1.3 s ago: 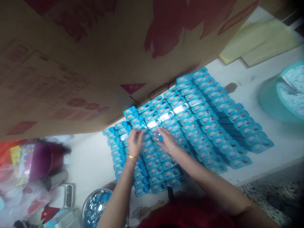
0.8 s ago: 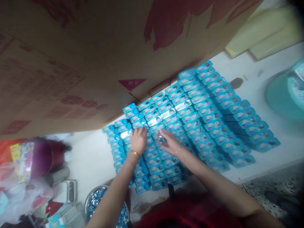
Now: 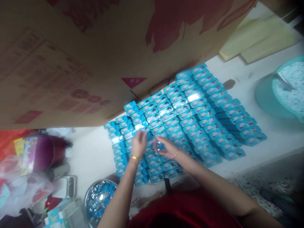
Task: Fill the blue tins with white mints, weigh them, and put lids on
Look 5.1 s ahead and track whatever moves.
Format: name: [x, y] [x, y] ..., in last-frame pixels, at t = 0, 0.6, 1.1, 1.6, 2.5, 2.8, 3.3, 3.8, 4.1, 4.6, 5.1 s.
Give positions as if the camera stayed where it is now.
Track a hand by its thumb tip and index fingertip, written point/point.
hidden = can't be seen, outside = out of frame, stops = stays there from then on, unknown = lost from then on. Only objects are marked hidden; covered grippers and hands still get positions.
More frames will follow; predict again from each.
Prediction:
handful of small blue lids: [160, 146] [162, 144] [159, 151] [159, 156] [163, 153] [163, 156] [164, 157] [165, 159] [163, 168] [166, 166] [165, 178]
left hand: [147, 134]/[148, 136] [147, 129]/[143, 132] [156, 149]/[158, 147] [160, 147]/[159, 149] unknown
right hand: [156, 136]/[154, 141] [159, 134]/[155, 138] [156, 137]/[151, 141] [157, 140]/[151, 145] [160, 144]/[158, 147] [161, 145]/[158, 147] [163, 151]/[159, 149] [163, 151]/[165, 153] [161, 155]/[160, 156] [165, 158]/[160, 155] [163, 165]/[162, 156]

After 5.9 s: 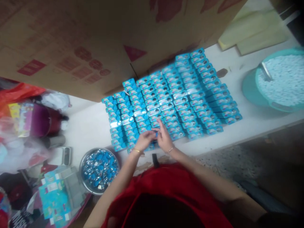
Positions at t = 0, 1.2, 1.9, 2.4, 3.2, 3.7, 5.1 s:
handful of small blue lids: hidden hidden hidden hidden hidden [101, 177] [184, 160]
left hand: [154, 134]/[155, 135] [156, 149]/[158, 145] [151, 141]/[146, 143] [150, 143]/[146, 144] [109, 196]/[112, 196] [95, 189]/[99, 184] [153, 147]/[149, 150]

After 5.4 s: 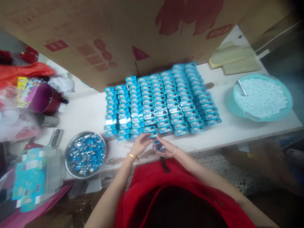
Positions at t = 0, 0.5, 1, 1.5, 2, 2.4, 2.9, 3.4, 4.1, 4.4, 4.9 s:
handful of small blue lids: [159, 146] [155, 149] [165, 141] [171, 140] [166, 134] [168, 135] [171, 130] [170, 130] [169, 131] [173, 129] [171, 124]
left hand: [150, 139]/[149, 137] [152, 141]/[152, 142] [159, 134]/[157, 134] [156, 134]/[154, 136] [161, 130]/[159, 130] [154, 129]/[154, 129] [151, 127]/[149, 129] [166, 126]/[165, 126] [157, 122]/[155, 123] [151, 119]/[150, 121] [154, 118]/[151, 122]
right hand: [156, 136]/[155, 146] [152, 139]/[151, 149] [160, 135]/[160, 139] [164, 136]/[169, 138] [161, 132]/[164, 135] [162, 129]/[162, 134] [164, 123]/[163, 129] [162, 117]/[160, 127] [163, 120]/[163, 128] [168, 122]/[167, 125] [166, 118]/[166, 120]

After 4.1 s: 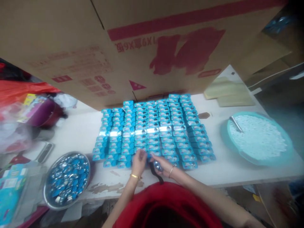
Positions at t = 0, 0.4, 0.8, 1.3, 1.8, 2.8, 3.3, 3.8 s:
handful of small blue lids: [157, 166] [161, 165] [160, 159] hidden hidden [155, 150] [153, 145] [154, 145]
left hand: [146, 153]/[145, 153] [142, 147]/[141, 148] [145, 146]/[142, 149] [156, 151]/[157, 150] [152, 150]/[153, 149] [150, 144]/[150, 142] [148, 139]/[149, 139] [145, 137]/[139, 137]
right hand: [152, 153]/[151, 161] [156, 156]/[156, 158] [155, 151]/[156, 152] [156, 144]/[155, 148] unknown

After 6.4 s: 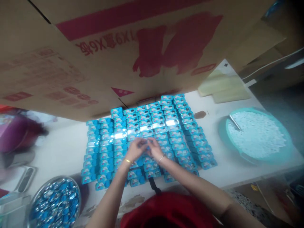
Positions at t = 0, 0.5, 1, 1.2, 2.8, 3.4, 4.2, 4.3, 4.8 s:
steel bowl of blue lids: [56, 205] [56, 205] [56, 205] [56, 205] [48, 222] [59, 188] [93, 163] [92, 163] [89, 162]
handful of small blue lids: [148, 148] [149, 146] [148, 142] hidden hidden hidden hidden hidden hidden
left hand: [145, 143]/[145, 142] [137, 131]/[134, 132] [146, 141]/[146, 139] [142, 141]/[145, 138] [68, 227]/[68, 218] [71, 213]/[69, 204] [92, 190]/[100, 184] [94, 195]/[104, 189] [90, 203]/[88, 191]
right hand: [146, 140]/[147, 140] [149, 135]/[146, 140] [155, 131]/[146, 133] [151, 130]/[142, 131] [114, 214]/[122, 205] [80, 212]/[86, 197] [97, 164]/[93, 162] [94, 163]/[91, 160] [85, 164]/[92, 157]

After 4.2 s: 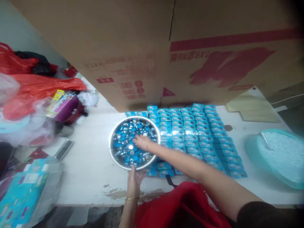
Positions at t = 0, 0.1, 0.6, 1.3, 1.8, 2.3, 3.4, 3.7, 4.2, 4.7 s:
handful of small blue lids: hidden hidden [141, 145] [204, 169] [202, 144] [196, 138] [192, 129] [192, 130] [189, 130] [187, 125]
left hand: [134, 165]/[136, 163] [136, 169]/[139, 168] [143, 170]/[138, 161] [196, 168]/[198, 165] [168, 117]/[166, 117] [173, 117]/[168, 118] [171, 112]/[171, 113] [168, 112]/[163, 104] [168, 114]/[160, 104] [187, 118]/[187, 119]
right hand: [137, 145]/[133, 142] [135, 143]/[133, 140] [136, 140]/[138, 136] [199, 158]/[194, 162] [201, 136]/[193, 140] [192, 130]/[187, 135] [189, 122]/[184, 127] [188, 124]/[185, 129] [185, 124]/[184, 131] [181, 121]/[182, 124]

